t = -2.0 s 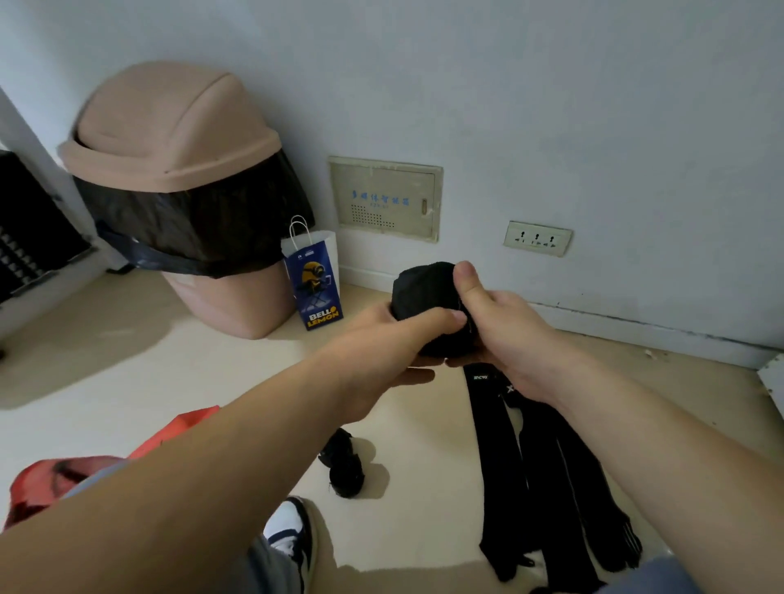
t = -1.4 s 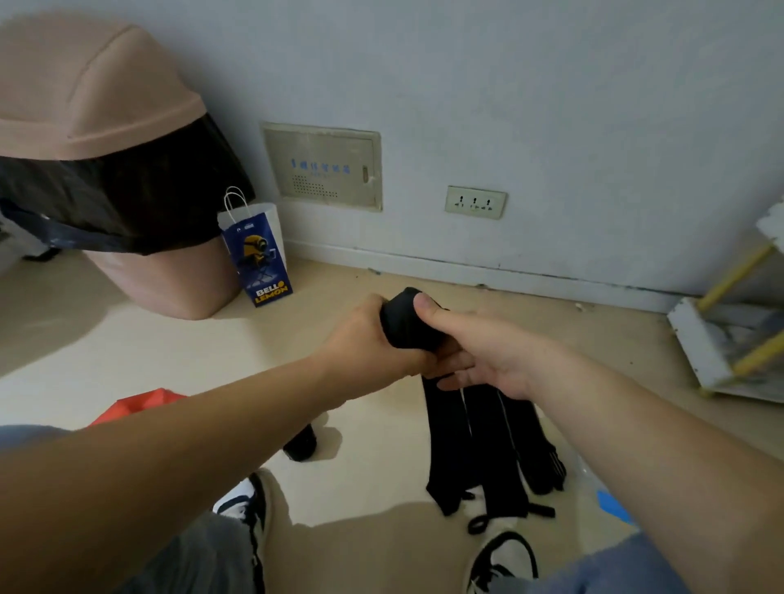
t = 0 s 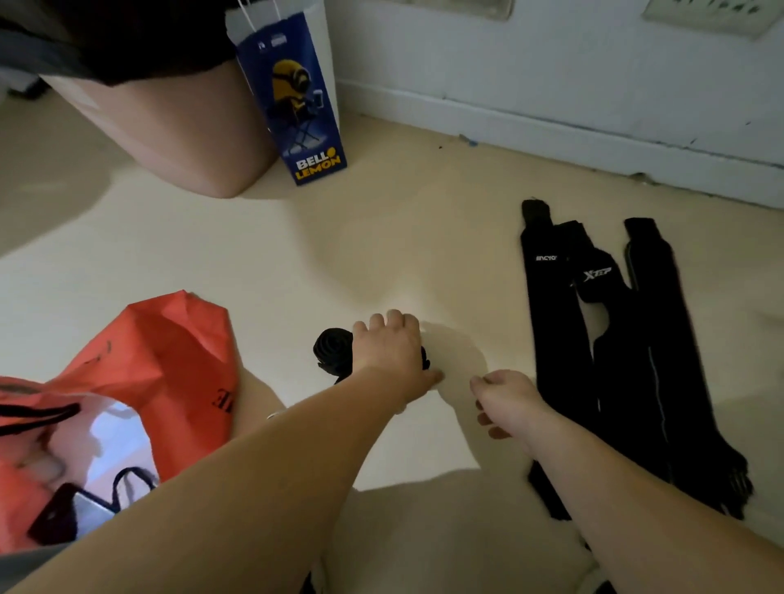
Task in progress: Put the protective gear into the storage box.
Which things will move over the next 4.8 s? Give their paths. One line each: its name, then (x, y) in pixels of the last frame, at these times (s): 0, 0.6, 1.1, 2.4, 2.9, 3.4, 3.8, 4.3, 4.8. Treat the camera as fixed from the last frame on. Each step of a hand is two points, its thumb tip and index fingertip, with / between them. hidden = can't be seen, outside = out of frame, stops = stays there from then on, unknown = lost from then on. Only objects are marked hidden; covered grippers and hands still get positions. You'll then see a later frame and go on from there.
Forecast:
black wrist wrap with small white lettering: (559, 343) (549, 354) (520, 344) (633, 303) (598, 244) (620, 271) (580, 183) (658, 233) (596, 260)
left hand: (440, 365)/(407, 330) (560, 433)/(541, 427) (534, 401)/(525, 406) unknown
right hand: (475, 378)/(472, 395) (594, 426)/(594, 435) (612, 420)/(608, 426) outside outside outside/(752, 105) (783, 184)/(716, 203) outside outside

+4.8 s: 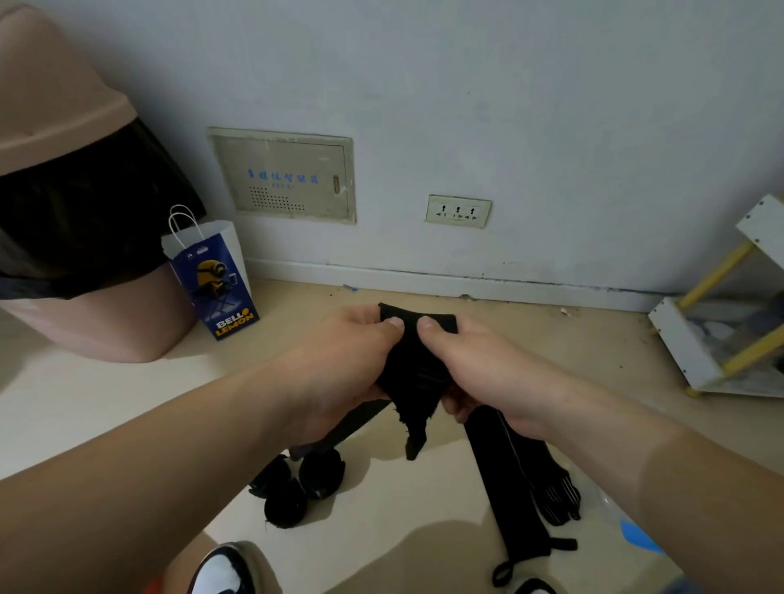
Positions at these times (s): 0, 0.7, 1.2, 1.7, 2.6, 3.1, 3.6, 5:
black wrist wrap with small white lettering: (414, 361) (445, 340) (412, 343) (437, 376) (421, 377) (422, 372) (438, 386) (414, 373)
left hand: (400, 322)/(433, 334) (415, 338)/(440, 291) (386, 307)/(441, 284) (403, 308)/(434, 287) (412, 291)/(404, 297) (412, 293)/(437, 276) (423, 293)/(435, 277) (408, 290)/(425, 283)
right hand: (419, 314)/(420, 346) (451, 308)/(434, 310) (434, 295)/(430, 280) (446, 287)/(435, 286) (429, 302)/(406, 294) (422, 304)/(418, 272) (424, 319)/(429, 299) (429, 306)/(421, 278)

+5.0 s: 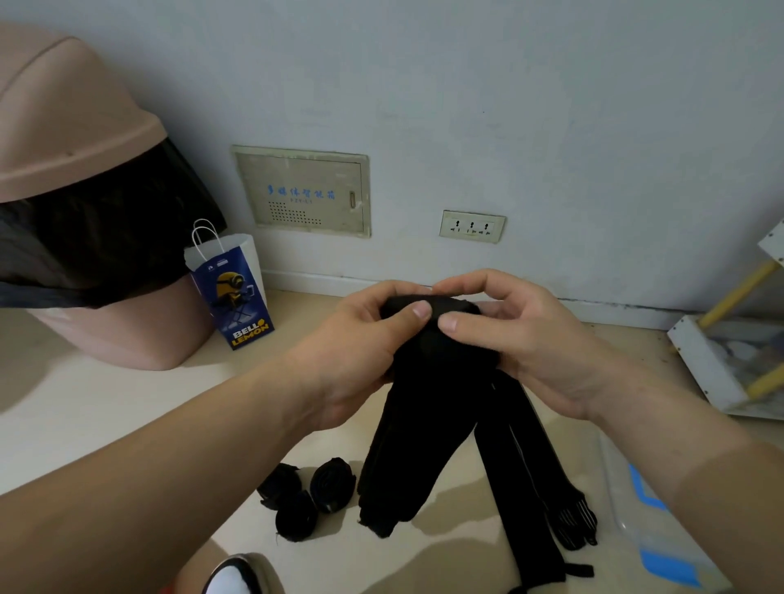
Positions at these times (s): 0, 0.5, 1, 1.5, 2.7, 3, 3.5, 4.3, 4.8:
black wrist wrap with small white lettering: (429, 392) (441, 384) (431, 404) (429, 381) (432, 371) (438, 368) (433, 379) (421, 369) (436, 373)
left hand: (424, 309)/(441, 303) (434, 297)/(442, 306) (429, 292)/(439, 312) (411, 294)/(432, 303) (434, 296)/(432, 298) (446, 296)/(441, 298) (434, 307)/(439, 289) (431, 324)/(435, 285) (431, 295)/(431, 301)
right hand: (445, 326)/(437, 298) (451, 316)/(425, 300) (455, 317)/(430, 299) (446, 307)/(440, 279) (445, 291)/(427, 285) (460, 257)/(424, 294) (450, 280)/(430, 309) (442, 289)/(416, 310) (435, 328)/(430, 283)

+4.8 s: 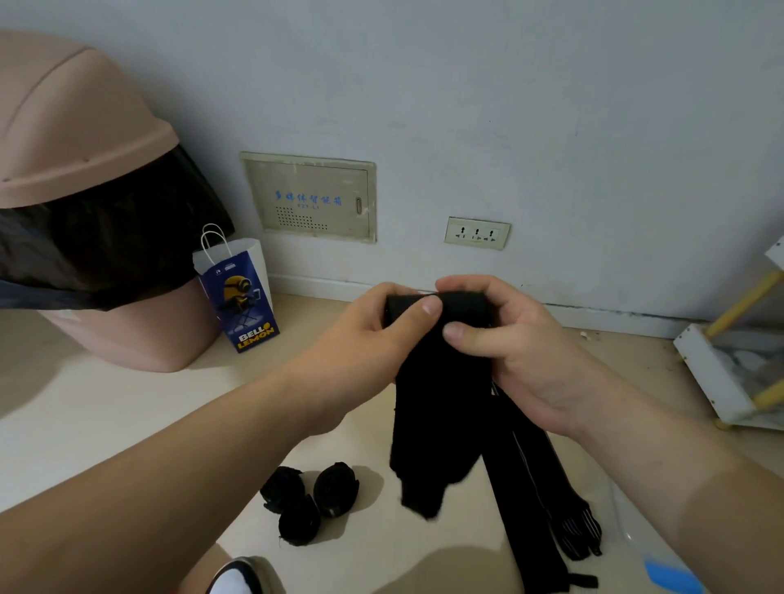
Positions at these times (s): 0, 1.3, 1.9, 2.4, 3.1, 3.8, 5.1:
black wrist wrap with small white lettering: (441, 380) (439, 364) (434, 365) (437, 329) (432, 323) (429, 343) (444, 474)
left hand: (437, 302)/(437, 308) (436, 299)/(435, 302) (416, 279)/(438, 300) (427, 333)/(426, 275) (435, 328)/(429, 280) (438, 306)/(446, 335) (455, 484)/(438, 449)
right hand: (440, 335)/(436, 290) (433, 351)/(440, 298) (429, 323)/(430, 290) (452, 281)/(429, 304) (443, 286)/(414, 313) (440, 380)/(424, 312) (446, 432)/(440, 435)

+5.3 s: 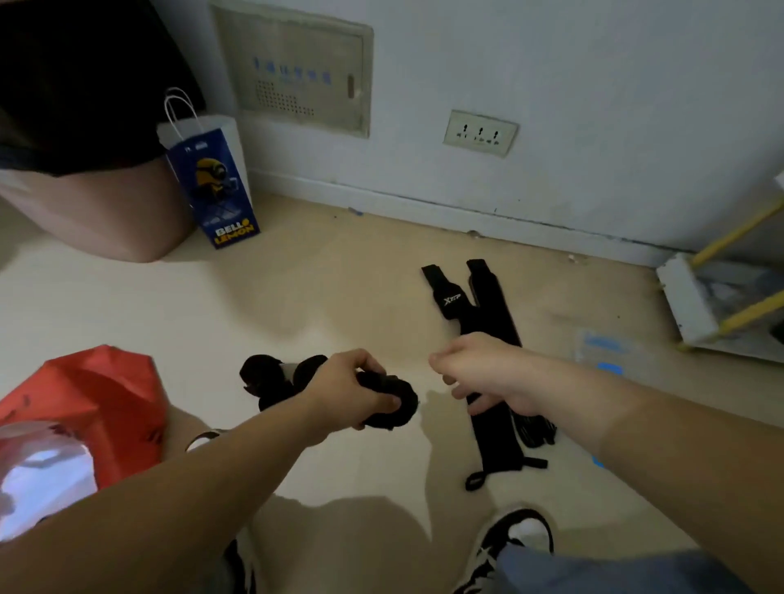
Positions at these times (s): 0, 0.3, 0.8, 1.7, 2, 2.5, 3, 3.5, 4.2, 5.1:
black wrist wrap with small white lettering: (390, 402) (348, 416) (336, 417) (315, 420) stops
black Xtep wrist wrap: (488, 410) (488, 410) (488, 410) (456, 370) (447, 367) (452, 376) (393, 289) (423, 251) (460, 256) (469, 295)
left hand: (397, 402)/(380, 382) (351, 423)/(342, 396) (330, 409)/(327, 389) (432, 429)/(416, 415) (437, 426)/(438, 430) (457, 424)/(464, 408) (355, 167)/(397, 210) (446, 197)/(462, 197) (434, 238)/(459, 232) (471, 244)/(490, 229)
right hand: (431, 355)/(436, 357) (384, 376)/(387, 389) (418, 406)/(415, 417) (457, 433)/(456, 440) (443, 429)/(435, 455) (453, 332)/(440, 349) (418, 293)/(369, 241) (454, 150)/(411, 190) (482, 135)/(447, 165) (511, 142)/(470, 184)

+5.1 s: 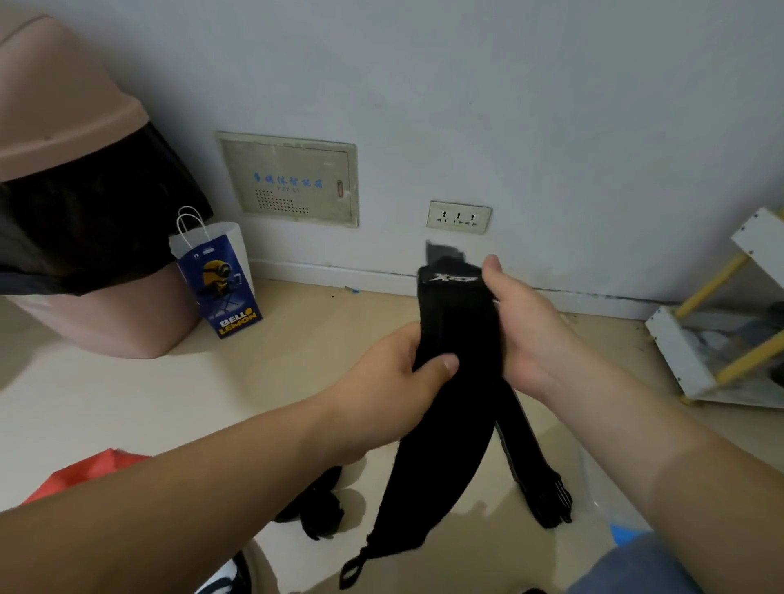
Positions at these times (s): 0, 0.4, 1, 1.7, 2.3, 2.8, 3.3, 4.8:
black Xtep wrist wrap: (453, 398) (392, 333) (427, 364) (424, 336) (427, 356) (418, 367) (418, 365) (434, 378)
left hand: (449, 354)/(464, 338) (351, 267)/(361, 272) (431, 329)/(444, 329) (392, 291)/(400, 321) (410, 315)/(430, 312) (404, 310)/(412, 304) (404, 315)/(415, 312) (433, 318)/(421, 317)
right hand: (475, 257)/(446, 289) (396, 339)/(385, 341) (429, 295)/(406, 317) (425, 312)/(410, 316) (472, 285)/(466, 294) (487, 295)/(451, 289) (458, 316)/(461, 306) (448, 288)/(440, 294)

